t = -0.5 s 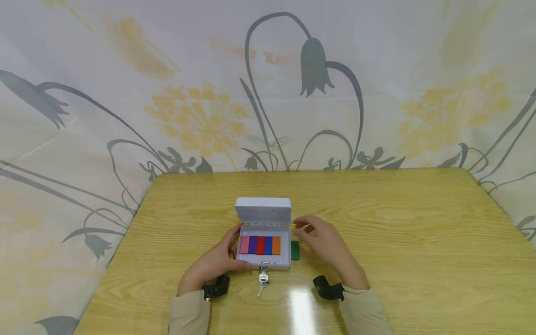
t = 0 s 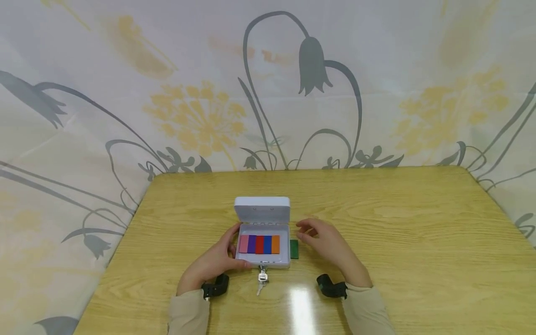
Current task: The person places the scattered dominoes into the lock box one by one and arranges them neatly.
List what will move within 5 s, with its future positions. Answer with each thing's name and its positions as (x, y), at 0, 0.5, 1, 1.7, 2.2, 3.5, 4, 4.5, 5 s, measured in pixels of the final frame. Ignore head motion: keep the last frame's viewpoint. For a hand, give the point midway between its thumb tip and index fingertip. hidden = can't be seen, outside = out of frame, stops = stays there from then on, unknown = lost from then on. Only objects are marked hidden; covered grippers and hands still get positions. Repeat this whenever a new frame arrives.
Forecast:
green domino: (294, 249) (294, 249) (294, 249) (294, 247) (295, 244) (293, 234) (287, 235) stops
right hand: (299, 230) (299, 239) (295, 247) (293, 250) (294, 245) (293, 234) (287, 235) stops

